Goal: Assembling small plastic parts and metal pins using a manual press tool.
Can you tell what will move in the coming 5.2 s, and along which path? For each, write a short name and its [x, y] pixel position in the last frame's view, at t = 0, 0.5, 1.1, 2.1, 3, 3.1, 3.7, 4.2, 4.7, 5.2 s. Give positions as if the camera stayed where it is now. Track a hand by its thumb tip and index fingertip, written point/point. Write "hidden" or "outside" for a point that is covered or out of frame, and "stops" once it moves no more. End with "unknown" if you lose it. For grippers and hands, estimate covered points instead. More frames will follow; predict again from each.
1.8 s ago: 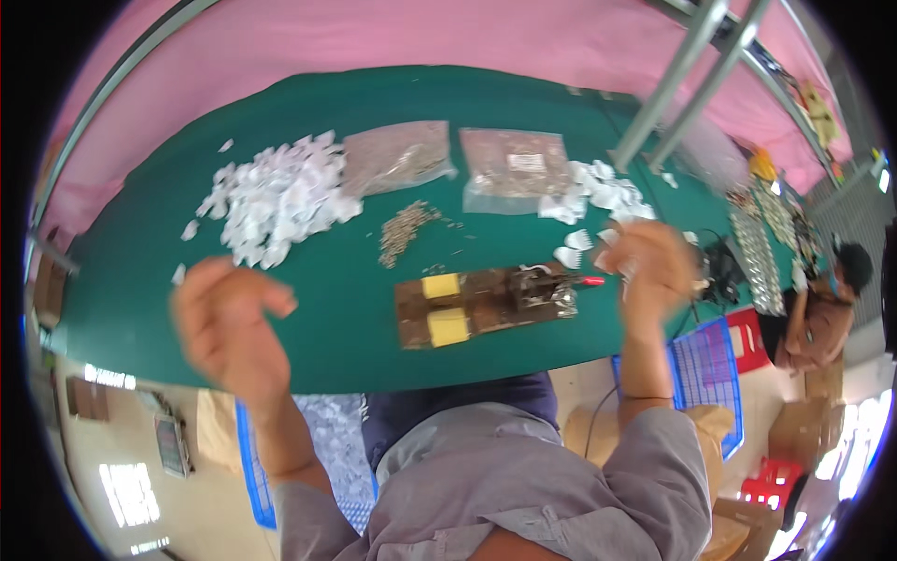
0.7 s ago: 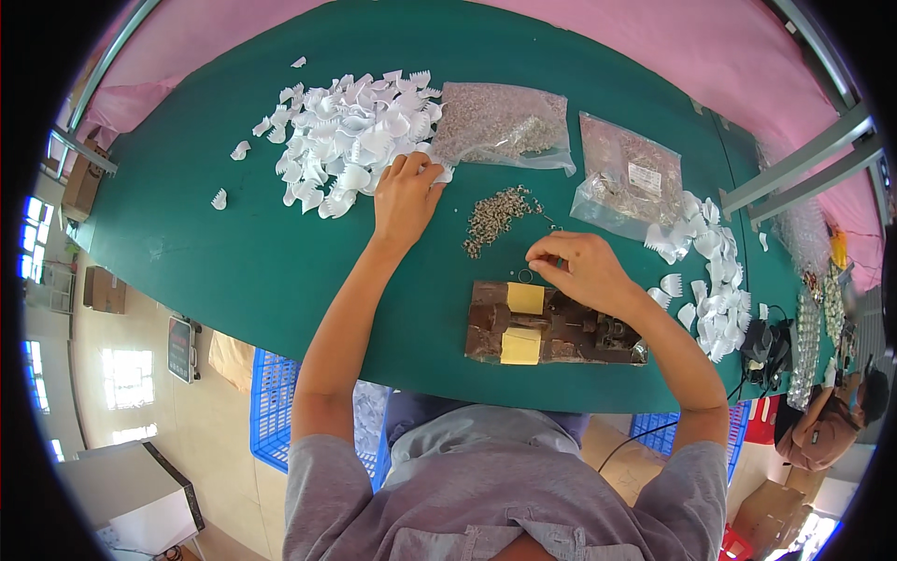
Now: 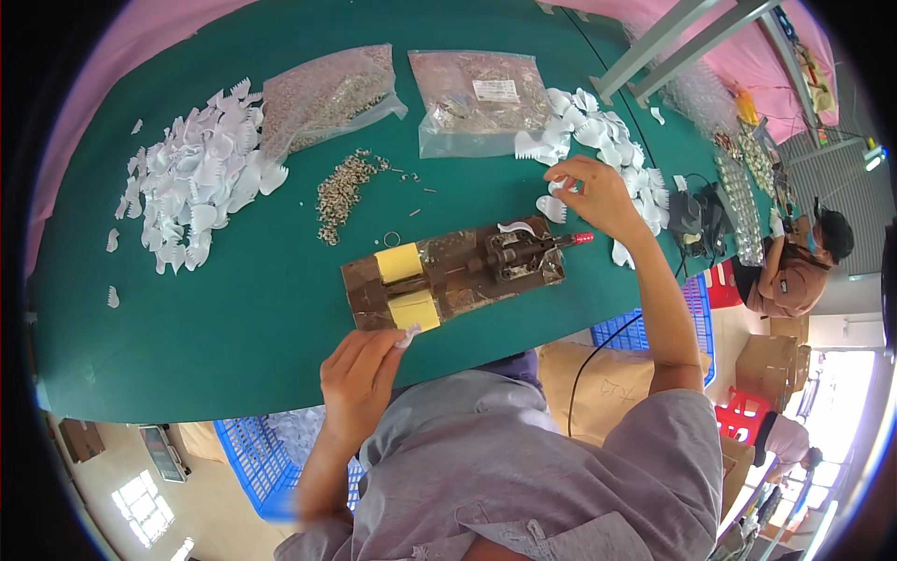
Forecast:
white plastic hair claw half: [408, 335] [416, 302] [411, 294] stops
white plastic hair claw half: [561, 185] [482, 210] [391, 283] [394, 283] [393, 285] [394, 285] [392, 280] [386, 282] [398, 283] [400, 282]
left hand: [396, 346]/[396, 335] [407, 313]/[409, 299] [404, 301]/[382, 254] [416, 301]/[396, 253] [411, 300]/[392, 252] [410, 301]/[391, 253] [417, 301]/[377, 238] [412, 297]/[376, 237] [416, 302]/[385, 247] [413, 300]/[388, 256]
right hand: [560, 191]/[551, 178] [507, 203]/[493, 188] [411, 276]/[397, 267] [425, 264]/[429, 259] [420, 287]/[422, 281] [420, 285]/[421, 277] [430, 269]/[428, 256] [416, 280]/[413, 274] [412, 229]/[409, 226] [406, 235]/[398, 231]

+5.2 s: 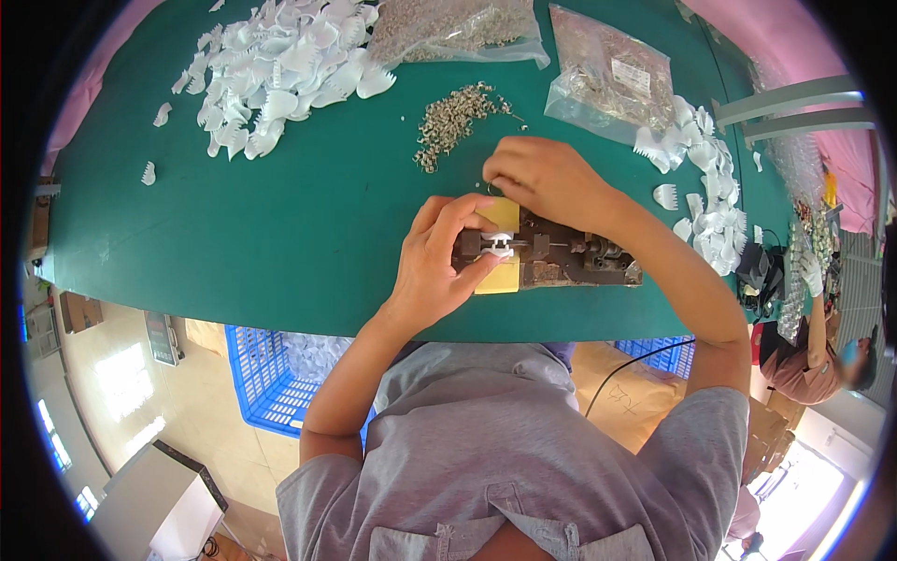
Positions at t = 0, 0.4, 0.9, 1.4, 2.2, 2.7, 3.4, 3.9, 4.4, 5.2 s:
white plastic hair claw half: [499, 251] [496, 254] [497, 257] [498, 255] [500, 254] [502, 255] [478, 255] [491, 253] stops
white plastic hair claw half: [499, 237] [496, 239] [496, 242] [495, 242] [497, 241] [498, 241] [479, 241] [491, 240] stops
thin metal pin: [545, 151] [545, 151] [545, 151] [545, 151] [545, 151] [545, 151] [545, 151] [545, 151] [543, 153] [514, 239]
small metal spring: [488, 180] [537, 210] [503, 244] [499, 243] [500, 244] [502, 242] [478, 247] [491, 245] stops
left hand: [494, 255]/[486, 203] [491, 260]/[487, 214] [496, 259]/[492, 236] [493, 257]/[491, 235] [494, 259]/[492, 235] [498, 260]/[492, 237] [484, 256]/[484, 237] [491, 257]/[494, 235] stops
right hand: [504, 186]/[498, 180] [540, 207]/[538, 207] [515, 242]/[516, 239] [511, 246]/[511, 238] [511, 246]/[518, 241] [512, 239]/[518, 229] [664, 222]/[666, 213] [667, 206]/[662, 188] [544, 157]/[549, 151] [519, 242]/[522, 237]

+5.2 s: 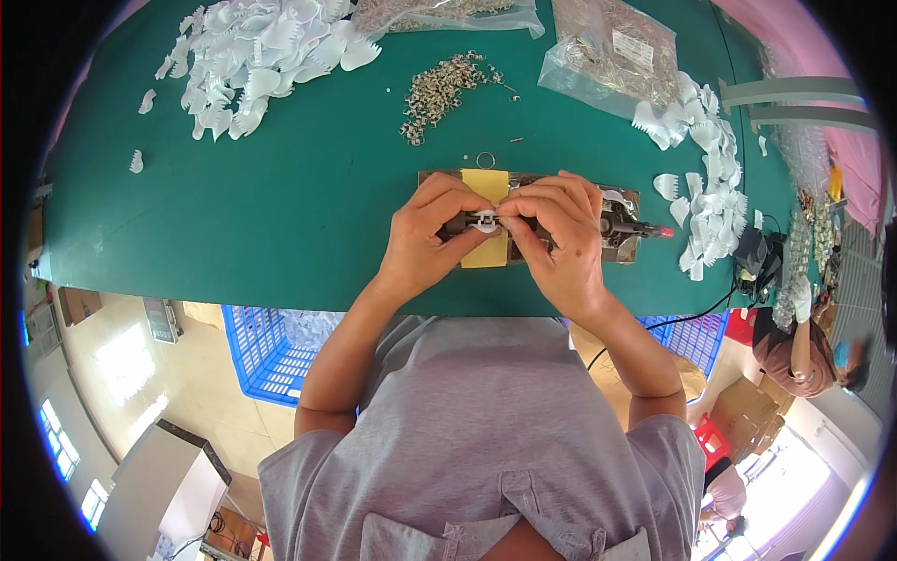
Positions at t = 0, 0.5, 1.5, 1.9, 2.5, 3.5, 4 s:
white plastic hair claw half: [359, 53] [359, 53] [359, 53] [359, 53] [359, 53] [494, 254] [485, 226]
white plastic hair claw half: [666, 185] [666, 185] [666, 185] [666, 185] [666, 185] [613, 156] [480, 210]
left hand: [490, 230]/[486, 209] [492, 231]/[483, 211] [485, 224]/[480, 209] [494, 236]/[488, 218] [272, 238]/[251, 207] [464, 277]/[493, 252] [469, 229]/[481, 194]
right hand: [508, 217]/[510, 212] [677, 216]/[670, 204] [707, 208]/[674, 211] [700, 212]/[682, 212] [693, 207]/[678, 203] [623, 167]/[624, 153] [502, 218]/[492, 208]

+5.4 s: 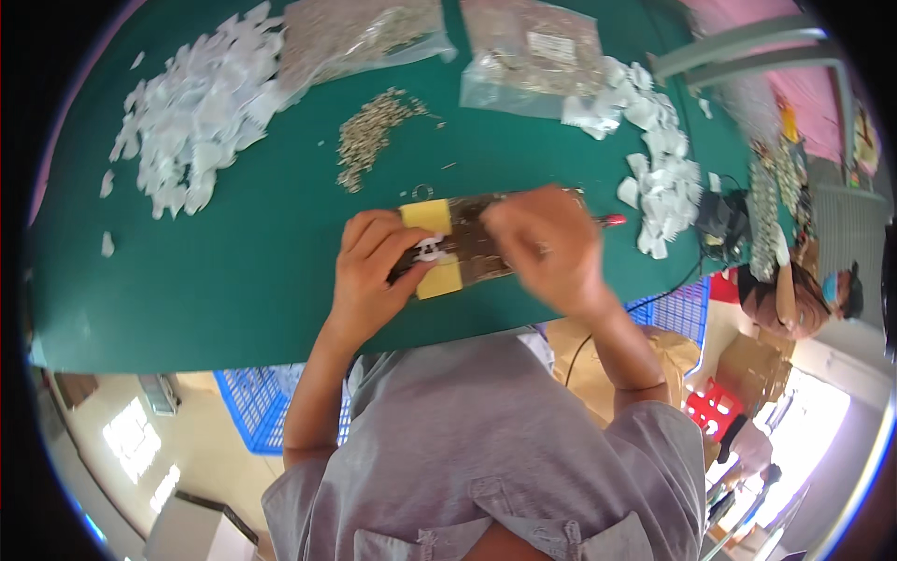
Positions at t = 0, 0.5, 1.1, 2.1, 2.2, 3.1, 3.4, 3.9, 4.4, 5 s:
white plastic hair claw half: [628, 192] [634, 191] [571, 170] stops
thin metal pin: [448, 165] [448, 165] [448, 165] [441, 241] [442, 241] hidden hidden hidden hidden hidden
small metal spring: hidden hidden hidden hidden hidden [452, 119] [440, 111] [458, 203] hidden hidden
right hand: [506, 228]/[500, 218] [630, 199]/[635, 181] [582, 163]/[583, 148] [453, 242]/[452, 238] [453, 243]/[453, 239] [458, 119]/[454, 110] [446, 114]/[455, 109] [465, 206]/[462, 198] [510, 170]/[510, 156] [396, 153]/[389, 143]

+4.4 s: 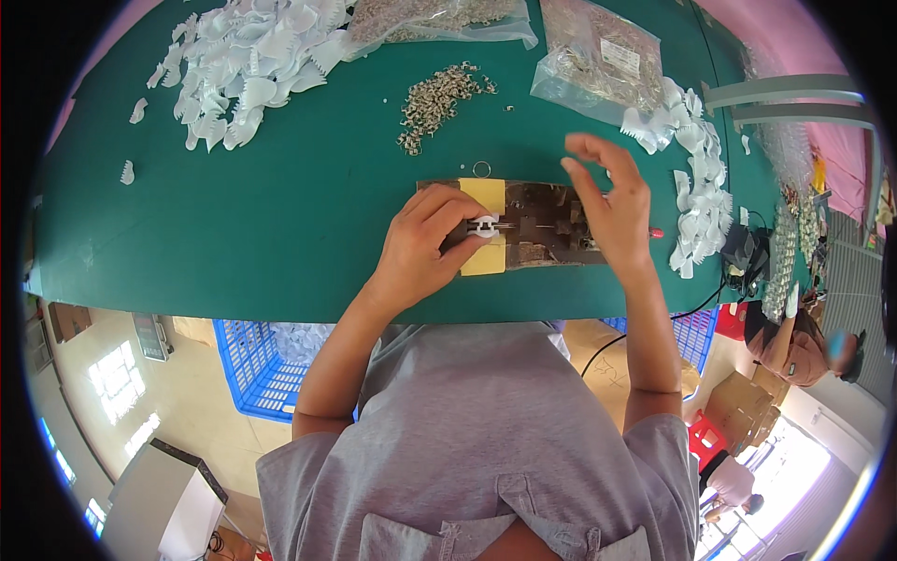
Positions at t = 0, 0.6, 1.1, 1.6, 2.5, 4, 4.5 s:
manual press lever with red handle: [656, 233] [656, 233] [656, 233] [656, 233] [656, 233] [698, 242] [664, 234]
small metal spring: hidden hidden [477, 144] [510, 187] [488, 225] [480, 225] hidden
left hand: [476, 238]/[479, 216] [483, 240]/[481, 218] [485, 242]/[482, 219] [485, 242]/[482, 220] [484, 238]/[480, 218] [479, 234]/[478, 217] [284, 207]/[277, 173]
right hand: [567, 165]/[570, 152] [454, 129]/[449, 118] [488, 145]/[484, 134] [513, 184]/[511, 179] [497, 229]/[499, 223] [737, 212]/[702, 215] [695, 203]/[681, 204]

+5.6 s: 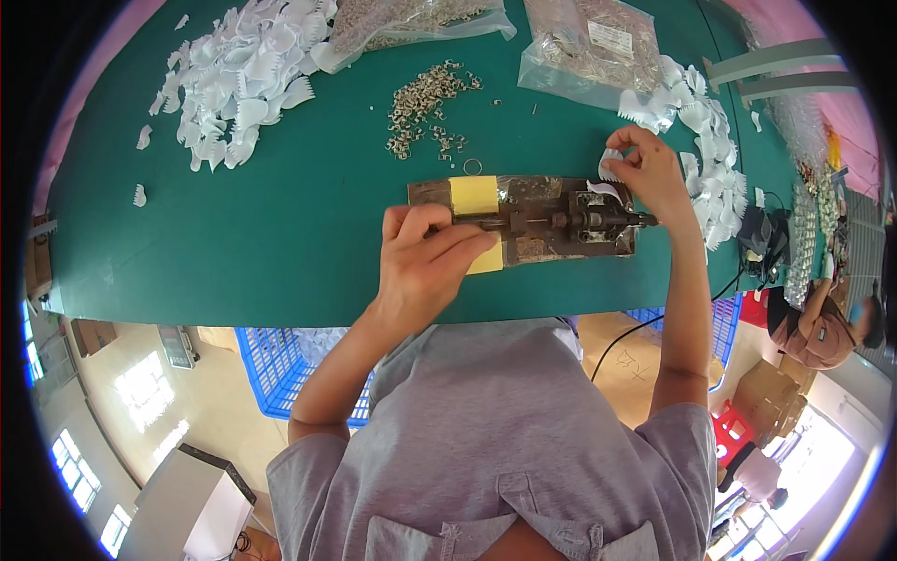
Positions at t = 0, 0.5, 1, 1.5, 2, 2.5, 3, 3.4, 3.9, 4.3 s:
white plastic hair claw half: [611, 164] [585, 151] [592, 161] [473, 209] [464, 220] [466, 219] stops
left hand: [472, 256]/[485, 246] [465, 238]/[485, 219] [466, 238]/[461, 201] [467, 238]/[458, 184] [472, 238]/[460, 179] [466, 237]/[464, 184] [473, 241]/[468, 190] [468, 239]/[468, 197] [475, 241]/[474, 217] [475, 240]/[474, 217]
right hand: [609, 164]/[612, 143] [597, 169]/[599, 148] [601, 166]/[582, 152] [500, 216]/[487, 203] [489, 222]/[483, 215] [495, 229]/[491, 215] [493, 229]/[492, 217] [493, 221]/[492, 213] [521, 106]/[524, 99] [509, 123]/[513, 113]

